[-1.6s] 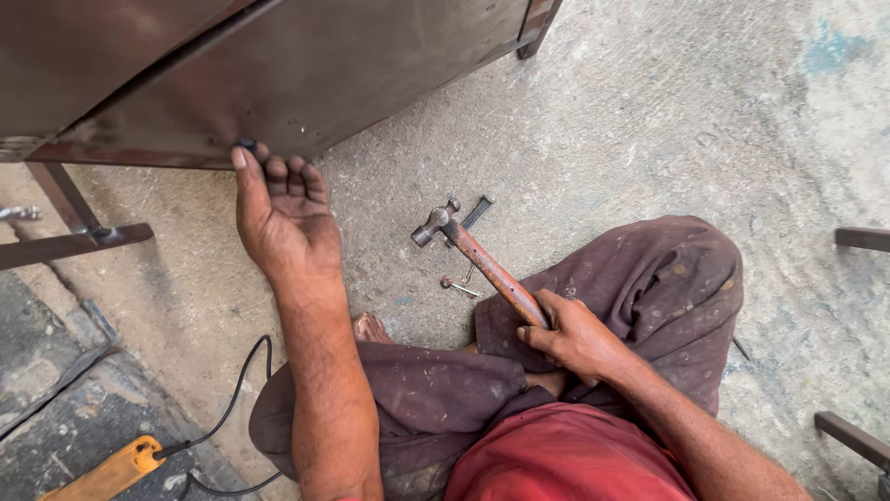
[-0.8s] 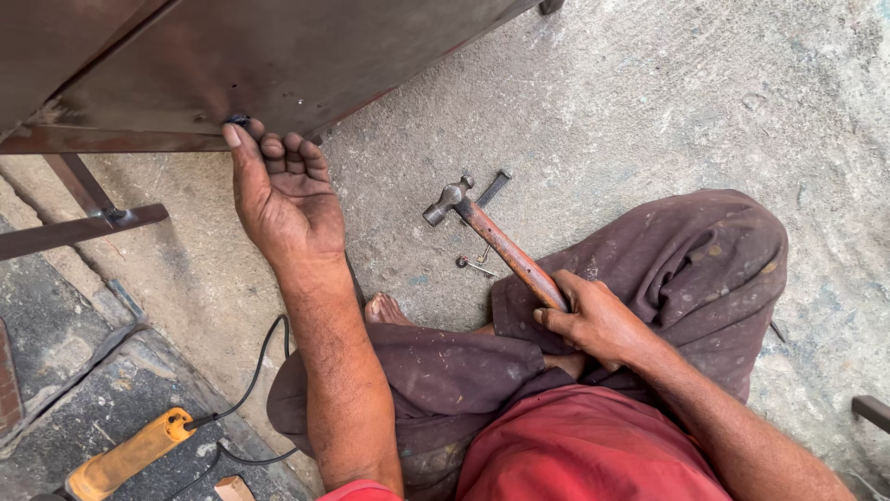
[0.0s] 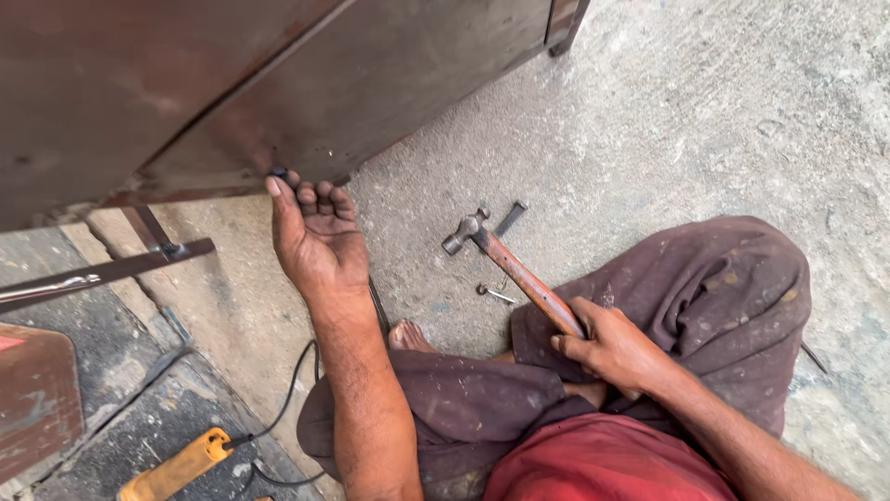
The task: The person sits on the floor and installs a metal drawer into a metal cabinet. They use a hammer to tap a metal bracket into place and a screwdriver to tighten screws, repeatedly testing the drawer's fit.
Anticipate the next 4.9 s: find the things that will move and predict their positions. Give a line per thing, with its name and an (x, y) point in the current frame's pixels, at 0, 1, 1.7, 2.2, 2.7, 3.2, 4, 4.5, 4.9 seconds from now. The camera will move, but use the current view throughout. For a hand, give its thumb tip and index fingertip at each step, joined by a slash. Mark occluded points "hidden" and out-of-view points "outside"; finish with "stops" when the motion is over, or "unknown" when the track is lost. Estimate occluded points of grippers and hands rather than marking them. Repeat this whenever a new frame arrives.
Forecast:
ball-peen hammer with wooden handle: (515, 271) (518, 274) (516, 271) (531, 277) (536, 275) (536, 275) (709, 149) (785, 141) (794, 312)
small metal cabinet door: (355, 95) (370, 92) (395, 81) (401, 69) (396, 82) (396, 79) (376, 83) (387, 86) (496, 141)
left hand: (267, 189)/(290, 180) (268, 197)/(288, 188) (275, 190)/(285, 176) (288, 175)/(307, 170) (300, 170)/(318, 169) (305, 173)/(322, 171) (319, 244)/(328, 234) (327, 197)/(258, 169) (519, 287)/(487, 236)
right hand: (555, 342)/(570, 333) (551, 343)/(566, 337) (551, 338)/(569, 334) (560, 329)/(572, 320) (565, 327)/(580, 317) (565, 325)/(580, 319) (747, 223)/(768, 197) (786, 170)/(809, 150) (581, 267)/(609, 198)

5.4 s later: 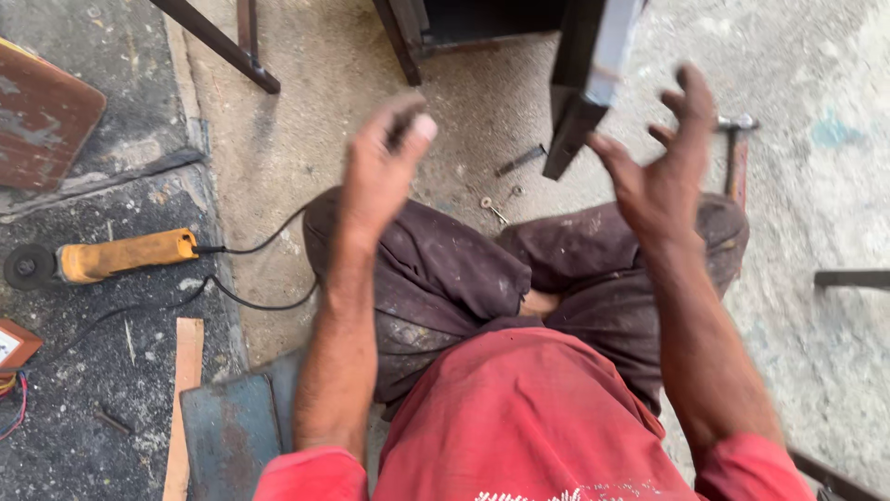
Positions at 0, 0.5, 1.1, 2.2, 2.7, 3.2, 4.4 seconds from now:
small metal cabinet door: (591, 70) (597, 61) (587, 25) stops
screwdriver with dark green handle: (716, 339) (716, 339) (716, 339) (716, 339) (757, 326) (804, 310) outside
left hand: (432, 136)/(424, 104) (350, 135)/(339, 118) (402, 160)/(387, 137) (758, 393)/(765, 430) unknown
right hand: (588, 146)/(686, 78) (570, 125)/(602, 68) (709, 167)/(743, 134) (731, 292)/(734, 291) (660, 294)/(666, 287) (788, 297)/(815, 282) outside

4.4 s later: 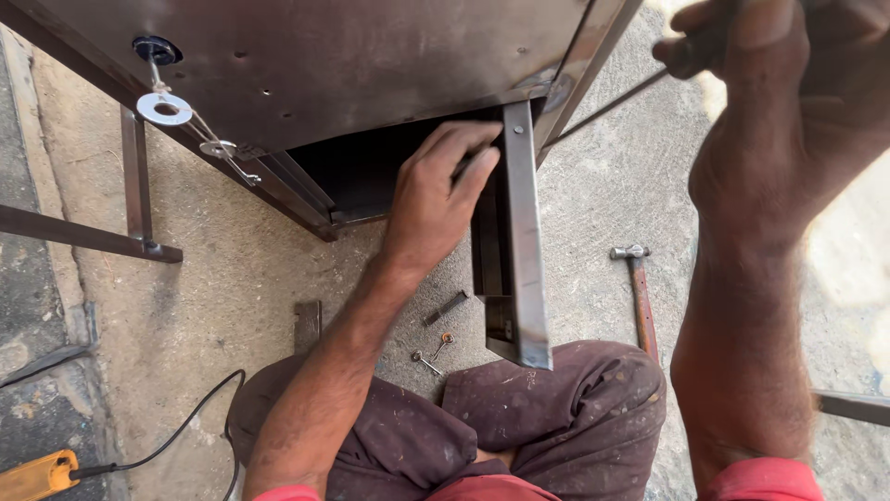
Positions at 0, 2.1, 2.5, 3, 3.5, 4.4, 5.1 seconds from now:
small metal cabinet door: (515, 244) (501, 246) (494, 243) (514, 245) (507, 247) (498, 255) (499, 249)
screwdriver with dark green handle: (654, 79) (554, 52) (537, 40) hidden hidden hidden hidden
left hand: (497, 157)/(498, 127) (486, 164)/(490, 118) (470, 155)/(500, 112) (453, 136)/(504, 101) (443, 125)/(507, 94) (442, 120)/(505, 95) (456, 135)/(502, 104)
right hand: (761, 37)/outside outside outside (599, 170)/(603, 139) (547, 130)/(549, 118) (542, 138)/(557, 122) (536, 143)/(548, 125)

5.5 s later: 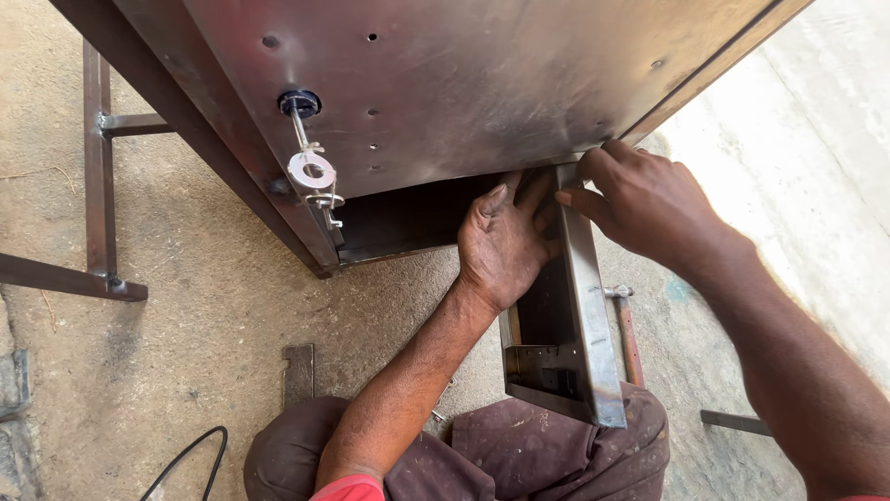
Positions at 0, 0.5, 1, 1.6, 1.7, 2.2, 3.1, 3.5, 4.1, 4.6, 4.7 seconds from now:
small metal cabinet door: (573, 306) (581, 304) (572, 280) (589, 277) (592, 277) (588, 282) (576, 285) (581, 282) (583, 282) (586, 287) (588, 287)
left hand: (500, 187)/(539, 157) (501, 190)/(539, 157) (499, 177)/(536, 162) (508, 173)/(528, 176) (512, 172)/(533, 176) (519, 190)/(533, 175) (551, 214)/(514, 151) (555, 215)/(509, 148) (553, 218)/(514, 156) (557, 219)/(508, 158) (558, 216)/(516, 161)
right hand: (573, 200)/(589, 180) (571, 200)/(589, 182) (564, 352)/(568, 355) (568, 357)/(573, 352) (567, 354)/(568, 349) (565, 351)/(563, 347) (556, 354)/(563, 355) (560, 360)/(563, 354) (581, 357)/(584, 356) (582, 365)/(581, 365) (581, 365)/(581, 365)

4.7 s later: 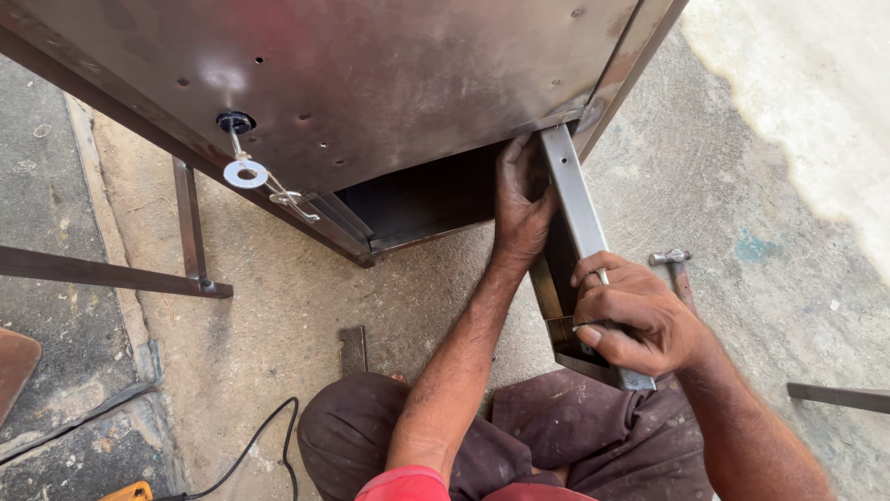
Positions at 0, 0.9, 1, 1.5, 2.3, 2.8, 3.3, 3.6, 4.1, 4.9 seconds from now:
small metal cabinet door: (574, 250) (564, 265) stops
left hand: (567, 182)/(526, 131) (538, 179)/(549, 198) (540, 183)/(547, 190) (536, 185)/(541, 195) (523, 182)/(531, 197) (522, 182)/(530, 189) (523, 179)/(536, 192) (531, 178)/(522, 166) (541, 199)/(522, 184) (551, 209)/(529, 194)
right hand: (587, 331)/(587, 331) (713, 298)/(702, 294) (727, 309)/(718, 309) (747, 312)/(738, 312) (574, 306)/(570, 301) (566, 313)/(567, 307) (566, 313)/(567, 305) (565, 313)/(568, 309) (565, 312)/(571, 314) (566, 320)/(572, 316)

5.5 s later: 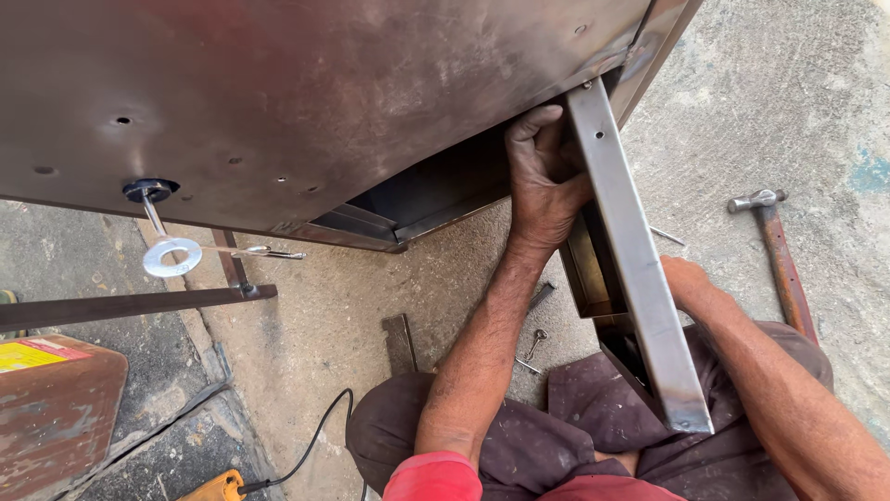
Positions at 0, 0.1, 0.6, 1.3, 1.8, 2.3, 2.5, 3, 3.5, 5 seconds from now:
ball-peen hammer with wooden handle: (782, 264) (782, 264) (782, 264) (782, 264) (782, 264) (782, 264) (782, 264) (775, 258) (787, 265) (540, 351)
flat metal bracket with pin: hidden hidden hidden hidden hidden (528, 198) (508, 262) (529, 331) (516, 390) outside
left hand: (610, 167)/(557, 114) (611, 166)/(557, 107) (598, 169)/(601, 170) (592, 161)/(599, 175) (581, 156)/(588, 167) (525, 228)/(540, 242) (497, 292)/(514, 310) (515, 371)/(530, 388) (504, 433)/(519, 441) outside
right hand: (629, 286)/(637, 281) (632, 288)/(642, 282) (645, 256)/(652, 253) (648, 112)/(591, 84) (626, 111)/(588, 84) (763, 184)/(763, 166) (791, 244)/(804, 229) (772, 288)/(793, 264) (777, 276)/(793, 276) (570, 313)/(569, 287)

